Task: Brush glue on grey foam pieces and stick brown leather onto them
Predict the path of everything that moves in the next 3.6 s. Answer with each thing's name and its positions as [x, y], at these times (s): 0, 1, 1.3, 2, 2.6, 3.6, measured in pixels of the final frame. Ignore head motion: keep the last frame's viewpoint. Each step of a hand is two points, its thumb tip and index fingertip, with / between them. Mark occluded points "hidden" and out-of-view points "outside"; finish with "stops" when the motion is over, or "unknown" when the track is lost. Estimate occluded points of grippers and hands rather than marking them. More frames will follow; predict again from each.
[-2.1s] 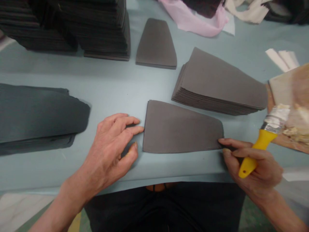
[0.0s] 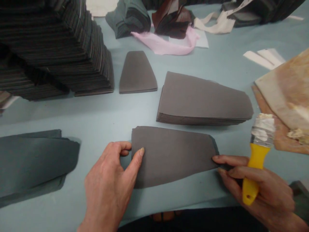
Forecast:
grey foam piece: [171, 155] [185, 156] [170, 156] [171, 154] stops

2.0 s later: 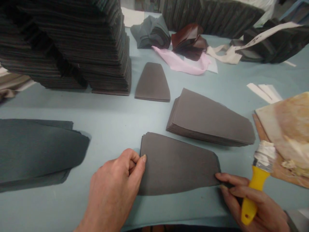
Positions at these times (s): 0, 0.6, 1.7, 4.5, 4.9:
yellow-handled glue brush: [257, 182] [257, 181] [257, 180] [262, 182] [264, 182]
left hand: [140, 158]/[134, 173] [144, 162]/[137, 164] [146, 151]/[137, 167] [139, 156]/[136, 169] [137, 159]/[136, 171]
right hand: [220, 187]/[229, 193] [220, 186]/[230, 194] [220, 188]/[229, 192] [212, 188]/[225, 193] [214, 188]/[230, 194]

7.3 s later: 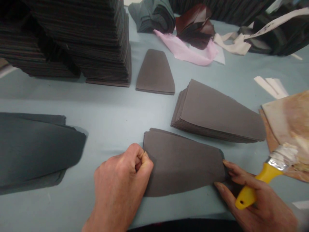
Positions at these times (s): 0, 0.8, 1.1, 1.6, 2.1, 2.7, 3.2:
grey foam piece: [181, 163] [182, 163] [182, 163] [183, 163] [182, 164] [181, 156] [180, 163]
left hand: [136, 158]/[136, 167] [136, 157]/[135, 165] [138, 156]/[136, 164] [138, 154]/[139, 161] [141, 155]/[138, 168] [137, 152]/[137, 164] [139, 150]/[140, 164]

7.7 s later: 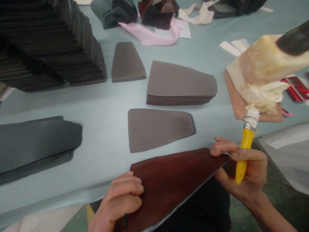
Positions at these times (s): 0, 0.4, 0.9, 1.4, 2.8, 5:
yellow-handled glue brush: [247, 142] [245, 141] [250, 143] [216, 138] [269, 166] [248, 195]
grey foam piece: hidden hidden hidden [158, 158] [180, 213] outside
brown leather piece: [174, 182] [173, 181] [172, 167] [158, 151] hidden hidden
right hand: [211, 160]/[232, 164] [210, 161]/[228, 164] [204, 156]/[220, 161] [179, 152]/[192, 159] [219, 165]/[244, 176] outside/[252, 228]

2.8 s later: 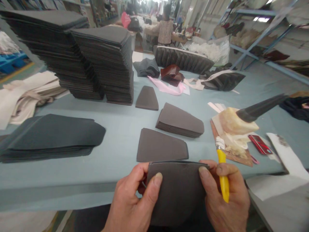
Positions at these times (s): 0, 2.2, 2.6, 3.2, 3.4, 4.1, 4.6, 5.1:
yellow-handled glue brush: [223, 168] [213, 182] [211, 182] [220, 176] [223, 177] [228, 185] [214, 188] [217, 186]
grey foam piece: [176, 192] [171, 189] [163, 193] [171, 198] [170, 199] [168, 208] [181, 221] [176, 228]
right hand: [200, 166]/[213, 177] [187, 199]/[213, 197] [191, 198]/[206, 198] [207, 182]/[215, 198] [207, 185]/[215, 202] [212, 191]/[220, 212] [188, 201]/[211, 229] [187, 209]/[216, 215]

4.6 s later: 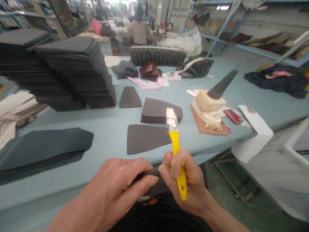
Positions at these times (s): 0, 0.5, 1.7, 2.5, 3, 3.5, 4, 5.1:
yellow-handled glue brush: [176, 151] [179, 149] [197, 137] [185, 123] [186, 124] [184, 123] [180, 124] [182, 126]
grey foam piece: [154, 180] [148, 184] [153, 153] [150, 136] [149, 138] [148, 139] [149, 138] [150, 143]
left hand: [159, 179]/[152, 190] [147, 172]/[143, 182] [129, 144]/[123, 156] [133, 128]/[129, 136] [132, 131]/[128, 136] [131, 130]/[129, 125] [132, 130]/[136, 124] [131, 136]/[137, 130]
right hand: [159, 166]/[174, 178] [158, 171]/[178, 169] [179, 140]/[188, 146] [170, 126]/[178, 128] [169, 129]/[176, 130] [169, 130]/[172, 129] [168, 131]/[170, 130] [170, 135]/[173, 132]

